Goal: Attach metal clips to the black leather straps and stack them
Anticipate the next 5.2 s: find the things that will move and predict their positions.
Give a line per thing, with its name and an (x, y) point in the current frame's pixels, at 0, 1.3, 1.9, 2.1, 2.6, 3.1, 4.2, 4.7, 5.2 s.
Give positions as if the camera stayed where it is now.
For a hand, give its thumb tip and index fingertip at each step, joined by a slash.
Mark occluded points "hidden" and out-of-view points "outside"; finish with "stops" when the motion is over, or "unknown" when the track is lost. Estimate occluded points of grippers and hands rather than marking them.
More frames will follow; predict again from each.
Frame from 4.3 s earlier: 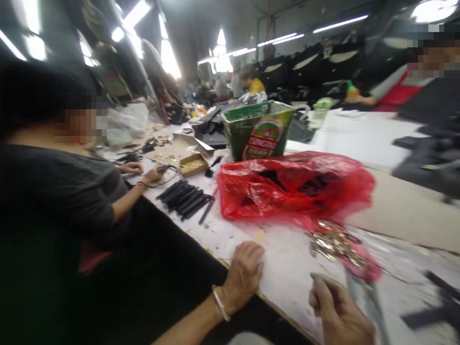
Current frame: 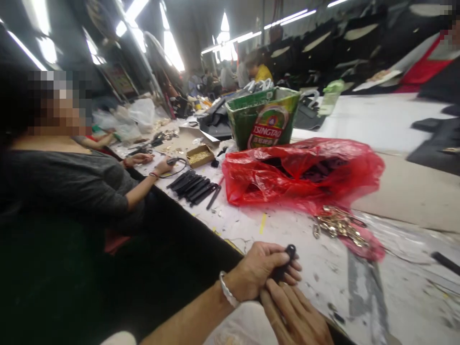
black leather strap: (285, 262) (286, 307) (280, 294) (271, 291) (266, 282) (267, 279) (268, 281) (273, 287) (275, 285)
gold metal clip: hidden (312, 280) (323, 277) stops
left hand: (296, 257)/(299, 264) (307, 285)/(322, 293) (291, 276)/(298, 275) (280, 260)/(290, 267) (267, 244)/(292, 262) (259, 243)/(287, 260) (272, 260)/(278, 259) (270, 258)/(280, 261) (274, 258)/(284, 260)

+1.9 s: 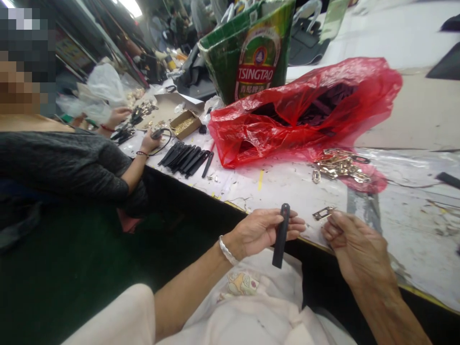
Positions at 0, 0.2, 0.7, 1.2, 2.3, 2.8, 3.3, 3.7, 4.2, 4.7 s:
black leather strap: (281, 236) (273, 235) (268, 228) (269, 226) (269, 228) (275, 232) (277, 229) (271, 225) (284, 215) (287, 218)
gold metal clip: (323, 214) (323, 214) (324, 214) (324, 214) (324, 215) (323, 215) (323, 216) (311, 219) (298, 218) (295, 223)
left hand: (290, 218)/(297, 216) (279, 207)/(289, 211) (265, 196)/(291, 207) (257, 197)/(286, 206) (272, 209)/(277, 206) (270, 208)/(280, 208) (273, 206)/(283, 207) (275, 201)/(287, 206) (289, 212)/(297, 209) (292, 214)/(302, 212)
right hand: (329, 211)/(335, 220) (328, 211)/(335, 219) (328, 213)/(337, 219) (328, 213)/(336, 219) (331, 215)/(337, 220) (328, 214)/(335, 218) (328, 214)/(335, 218) (317, 213)/(318, 221) (304, 214)/(304, 222) (299, 214)/(298, 220)

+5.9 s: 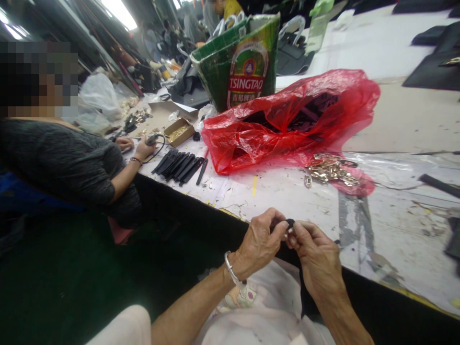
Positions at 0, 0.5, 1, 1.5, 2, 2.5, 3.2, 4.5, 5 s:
black leather strap: (283, 226) (283, 225) (287, 229) (288, 236) (287, 235) (289, 236) (277, 250) (280, 215) (180, 154)
gold metal clip: (290, 229) (291, 227) (294, 224) (298, 229) (295, 230) (297, 232) (292, 227) (281, 213) hidden
left hand: (288, 222)/(288, 227) (290, 223)/(290, 224) (296, 230)/(295, 223) (304, 242)/(293, 238) (302, 236)/(293, 242) (304, 235)/(295, 243) (299, 225)/(293, 241) (279, 221)/(280, 208) (182, 157)/(185, 154)
right hand: (294, 222)/(292, 231) (293, 224)/(291, 232) (298, 221)/(298, 232) (302, 220)/(305, 234) (301, 221)/(302, 234) (303, 223)/(301, 233) (293, 225)/(293, 234) unknown

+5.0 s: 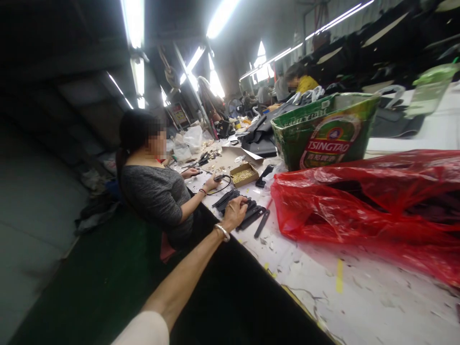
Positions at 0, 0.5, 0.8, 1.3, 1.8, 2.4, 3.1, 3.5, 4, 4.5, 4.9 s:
left hand: (246, 206)/(249, 203) (250, 204)/(251, 205) (250, 203)/(251, 201) (340, 297)/(344, 293) outside outside outside outside outside (393, 343)/outside outside

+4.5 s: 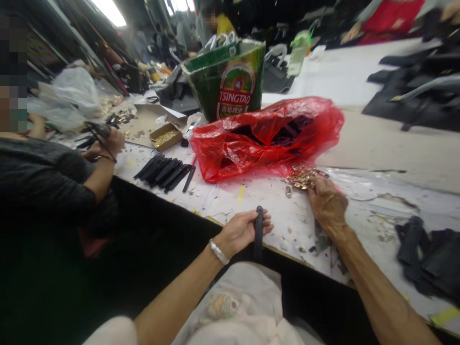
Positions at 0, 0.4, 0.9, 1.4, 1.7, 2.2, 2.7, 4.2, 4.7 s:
black leather strap: (259, 232) (258, 233) (259, 237) (264, 237) (267, 236) (267, 239) (262, 240) (268, 234) (276, 234)
gold metal clip: hidden (311, 183) (304, 219) (295, 226) (294, 226) (294, 227) (293, 230) (282, 244) (281, 241)
left hand: (259, 216)/(265, 215) (258, 217)/(264, 214) (264, 219)/(269, 218) (262, 220)/(266, 214) (264, 219)/(267, 213) (266, 217)/(273, 215) (271, 217)/(276, 218) (284, 237)/(279, 244) (279, 230)/(289, 236)
right hand: (309, 188)/(308, 183) (310, 185)/(311, 181) (310, 218)/(311, 216) (299, 227)/(301, 223) (299, 227)/(299, 224) (299, 229)/(299, 225) (299, 233)/(298, 228) (283, 240)/(280, 240) (285, 237)/(283, 238)

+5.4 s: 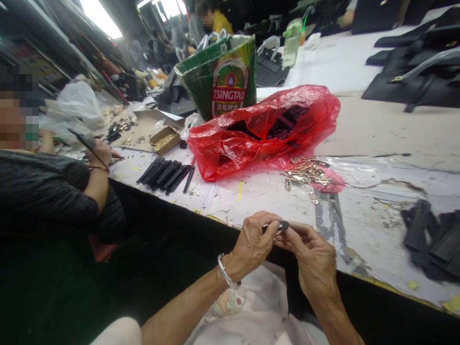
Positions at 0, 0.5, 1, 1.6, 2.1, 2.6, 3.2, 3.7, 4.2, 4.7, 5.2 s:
black leather strap: (276, 227) (278, 226) (277, 227) (276, 229) (278, 231) (282, 229) (289, 228) (290, 231) (278, 251) (288, 240) (291, 240)
gold metal clip: (281, 228) (282, 227) (282, 228) hidden hidden hidden hidden hidden (293, 233) (295, 235) (298, 236)
left hand: (279, 222)/(288, 226) (279, 222)/(288, 224) (277, 224)/(283, 225) (283, 227)/(290, 230) (285, 237)/(298, 232) (296, 232)/(299, 228) (294, 226)/(291, 224) (296, 225)/(290, 229) (295, 232)/(292, 240) (301, 247)/(299, 254) (304, 246)/(299, 252)
right hand: (285, 225)/(285, 225) (287, 227)/(286, 225) (286, 229)/(285, 228) (287, 229)/(286, 229) (287, 226)/(286, 231) (290, 221)/(290, 235) (293, 227)/(290, 232) (293, 228)/(292, 232) (296, 221)/(298, 236) (298, 223)/(300, 237) (301, 223)/(303, 237)

